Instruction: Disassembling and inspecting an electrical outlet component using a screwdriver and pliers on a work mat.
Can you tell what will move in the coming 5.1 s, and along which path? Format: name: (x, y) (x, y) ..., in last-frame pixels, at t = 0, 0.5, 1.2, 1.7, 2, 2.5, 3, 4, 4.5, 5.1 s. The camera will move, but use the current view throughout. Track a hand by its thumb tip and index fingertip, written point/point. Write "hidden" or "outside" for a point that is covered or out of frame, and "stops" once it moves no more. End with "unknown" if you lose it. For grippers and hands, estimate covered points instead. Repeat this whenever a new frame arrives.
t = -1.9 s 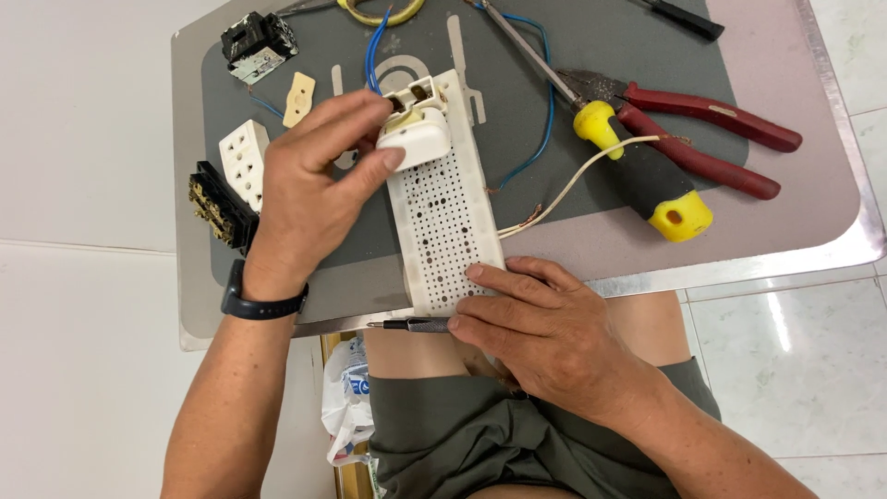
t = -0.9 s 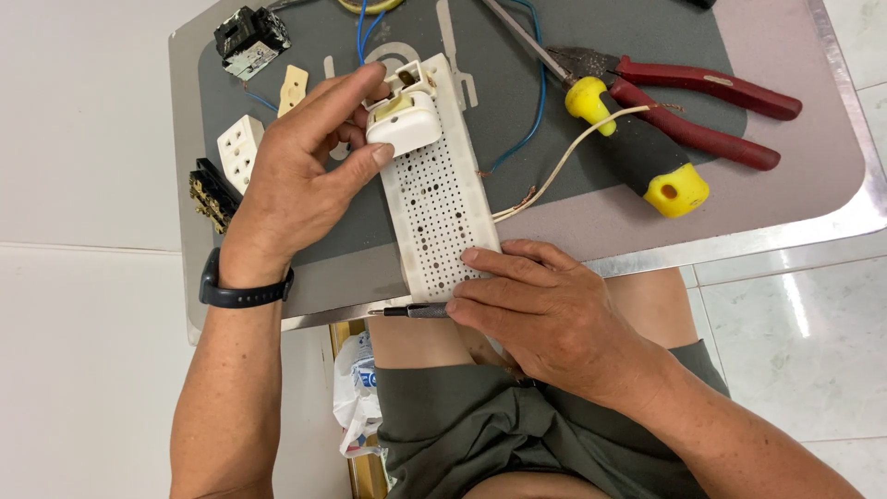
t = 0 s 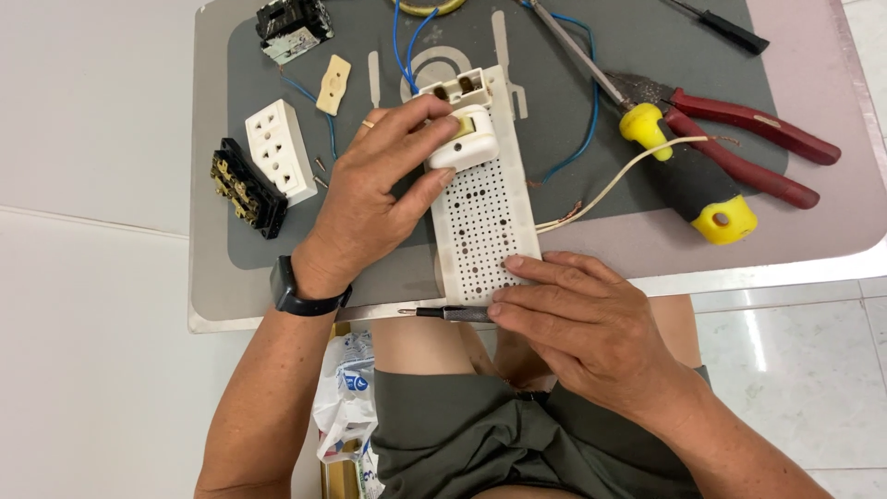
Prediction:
white rocker switch with yellowish button: (463, 136) (461, 129) (468, 132) (469, 127) (468, 126) (472, 128) (468, 113) (476, 118) (478, 126) (473, 127)
black screwdriver with blue cap: (468, 313) (469, 311) (470, 310) (472, 303) (471, 303) (473, 304) (477, 308) (480, 303) (489, 305) (626, 187)
left hand: (449, 176)/(460, 128) (450, 172)/(458, 136) (452, 168)/(464, 147) (453, 162)/(465, 128) (455, 162)/(462, 128) (454, 153)/(465, 120) (447, 133)/(461, 100) (462, 146)/(470, 122) (470, 158)/(476, 137) (468, 166)/(475, 142)
right hand: (513, 325)/(494, 313) (513, 325)/(494, 313) (516, 324)/(497, 314) (518, 312)/(502, 306) (518, 313)/(498, 307) (518, 312)/(499, 305) (522, 315)/(502, 302) (529, 317)/(504, 298) (536, 320)/(514, 305) (634, 213)/(654, 174)

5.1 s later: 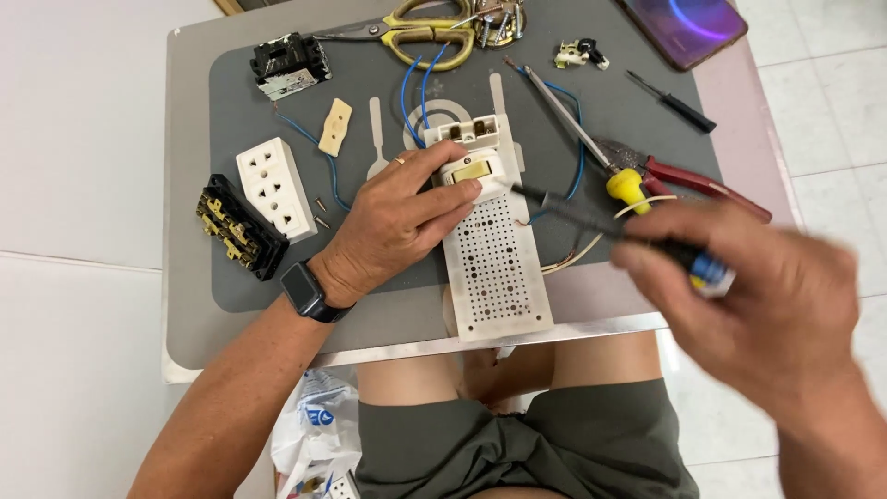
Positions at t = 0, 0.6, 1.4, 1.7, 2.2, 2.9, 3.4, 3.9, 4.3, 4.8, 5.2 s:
white rocker switch with yellowish button: (473, 175) (464, 174) (461, 176) (459, 174) (452, 180) (454, 178) (466, 167) (475, 158) (478, 157) (485, 195) (480, 187)
white perforated electrical board with wires: (488, 230) (477, 229) (476, 231) (476, 229) (476, 229) (476, 228) (478, 219) (485, 209) (490, 205) (498, 245) (492, 240)
black screwdriver with blue cap: (617, 233) (533, 171) (477, 165) (475, 167) hidden hidden (501, 292) (477, 287) (482, 289) (566, 152) (509, 150)
left hand: (465, 207)/(476, 188) (459, 213)/(456, 134) (452, 213)/(452, 132) (453, 212)/(455, 130) (454, 212)/(454, 135) (454, 210)/(453, 133) (474, 191)/(457, 118) (469, 189)/(485, 127) (462, 184)/(490, 127) (476, 229)/(460, 154) (465, 223)/(458, 152)
right hand: (623, 254)/(640, 224) (541, 156)/(562, 163) (495, 168)/(499, 151) (503, 170)/(481, 136) (448, 151)/(536, 125) (463, 149)/(532, 134) (509, 309)/(507, 286) (502, 309)/(489, 300) (514, 312)/(493, 306) (546, 133)/(570, 139) (508, 108)/(534, 129)

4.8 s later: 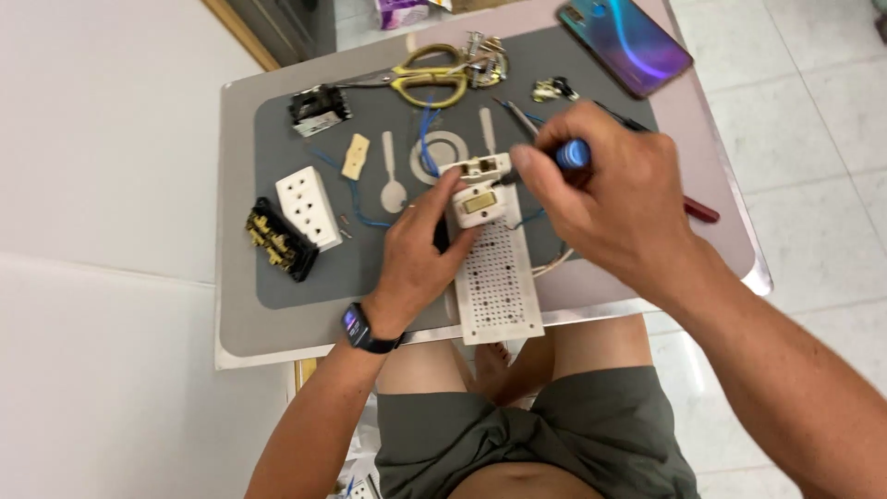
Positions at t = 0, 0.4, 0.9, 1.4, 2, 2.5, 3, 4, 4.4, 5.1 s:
black screwdriver with blue cap: (541, 166) (494, 166) (494, 163) (471, 153) (473, 174) (470, 173) (474, 175) stops
left hand: (473, 235)/(457, 170) (463, 230)/(455, 168) (466, 228)/(461, 170) (471, 225)/(468, 179) (466, 227)/(468, 185) (466, 231)/(467, 184) (465, 234)/(466, 188) stops
right hand: (524, 152)/(543, 156) (492, 133)/(513, 148) (494, 137)/(509, 148) (480, 139)/(485, 138) (465, 135)/(518, 128) (496, 142)/(501, 120) (476, 141)/(508, 122) (496, 147)/(514, 145) (462, 139)/(516, 124) (526, 133)/(518, 145)

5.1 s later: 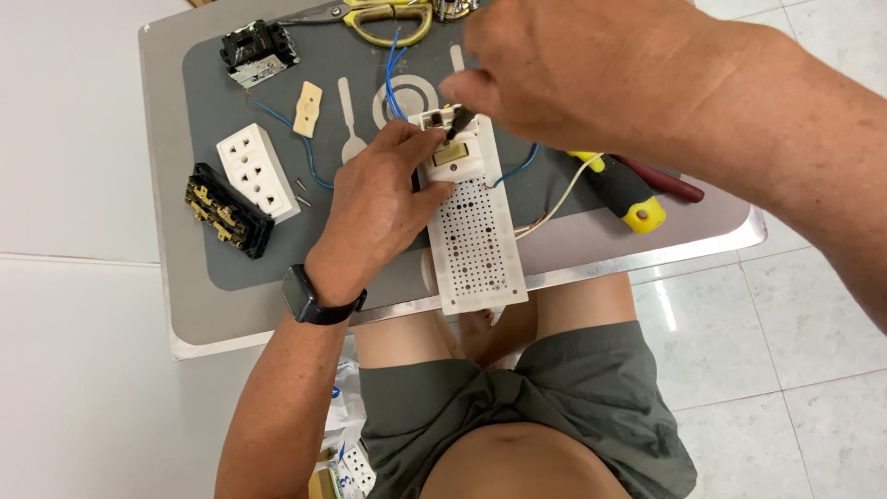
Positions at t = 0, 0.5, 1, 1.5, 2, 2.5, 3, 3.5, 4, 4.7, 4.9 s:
white perforated electrical board with wires: (467, 211) (469, 215) (474, 220) (467, 218) (473, 225) (476, 248) (470, 214) (470, 212) (467, 212) (469, 221) (467, 219)
black screwdriver with blue cap: (462, 118) (446, 124) (449, 140) (465, 120) hidden hidden hidden (470, 120) (480, 127) hidden hidden
left hand: (440, 192)/(439, 137) (450, 187)/(440, 140) (451, 196)/(446, 146) (447, 197)/(444, 146) (444, 190)/(416, 200) (437, 190)/(423, 179) (449, 194)/(453, 134) (448, 192)/(454, 137) (449, 192)/(450, 138) (446, 192)/(448, 138) (449, 195)/(454, 166)
right hand: (516, 63)/(506, 79) (463, 78)/(479, 78) (436, 92)/(466, 78) (513, 60)/(515, 65) (426, 130)/(433, 107) (443, 173)/(395, 157) (445, 92)/(414, 69) (452, 125)/(410, 88) (459, 132)/(437, 101) (424, 148)/(467, 114) (492, 97)/(495, 114)

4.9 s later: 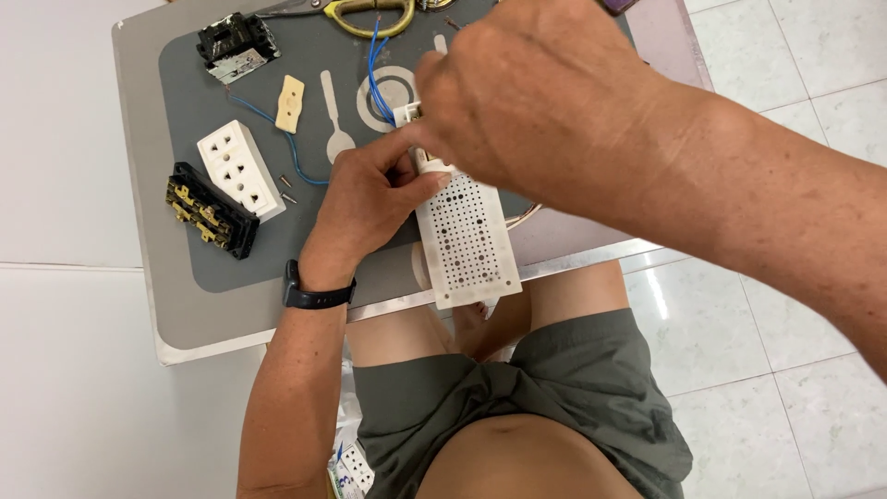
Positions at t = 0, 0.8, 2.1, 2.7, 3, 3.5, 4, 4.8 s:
white rocker switch with yellowish button: (431, 158) (438, 154) (440, 154) (434, 157) (439, 151) (440, 144) stops
black screwdriver with blue cap: hidden hidden hidden hidden (458, 113) (590, 171) (477, 235) (492, 274)
left hand: (440, 183)/(444, 153) (440, 185)/(438, 127) (438, 184)/(436, 129) (431, 186)/(432, 129) (428, 186)/(424, 125) (415, 144)/(414, 109) (438, 127)/(429, 139) (435, 129)/(424, 146)
right hand: (480, 79)/(484, 97) (473, 124)/(485, 108) (480, 112)/(482, 86) (442, 122)/(463, 78) (453, 99)/(460, 94) (528, 142)/(543, 128) (490, 191)/(475, 126) (495, 216)/(480, 162)

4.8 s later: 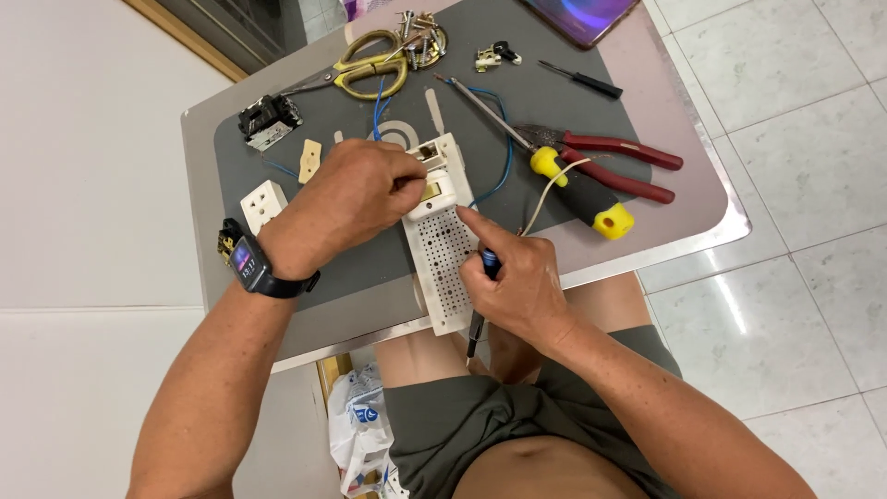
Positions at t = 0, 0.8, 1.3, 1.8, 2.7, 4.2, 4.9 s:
white rocker switch with yellowish button: (434, 191) (438, 183) (392, 212) (407, 204) (401, 201) (438, 217) (444, 221)
white perforated electrical board with wires: (446, 233) (448, 227) (432, 201) (437, 217) (421, 231) (418, 238) (416, 250)
black screwdriver with blue cap: (481, 308) (556, 392) (535, 312) (512, 275) (517, 271) (530, 122) (436, 189)
left hand: (422, 177)/(415, 193) (477, 220)/(406, 147) (432, 255)/(382, 152) (433, 233)/(390, 174) (417, 233)/(387, 194) (447, 246)/(439, 205) (455, 250)/(442, 205)
right hand: (482, 252)/(460, 204) (550, 359)/(534, 344) (506, 199)/(489, 181) (469, 196)/(470, 212) (471, 186)/(463, 206) (490, 145)/(452, 83) (424, 126)/(386, 127)

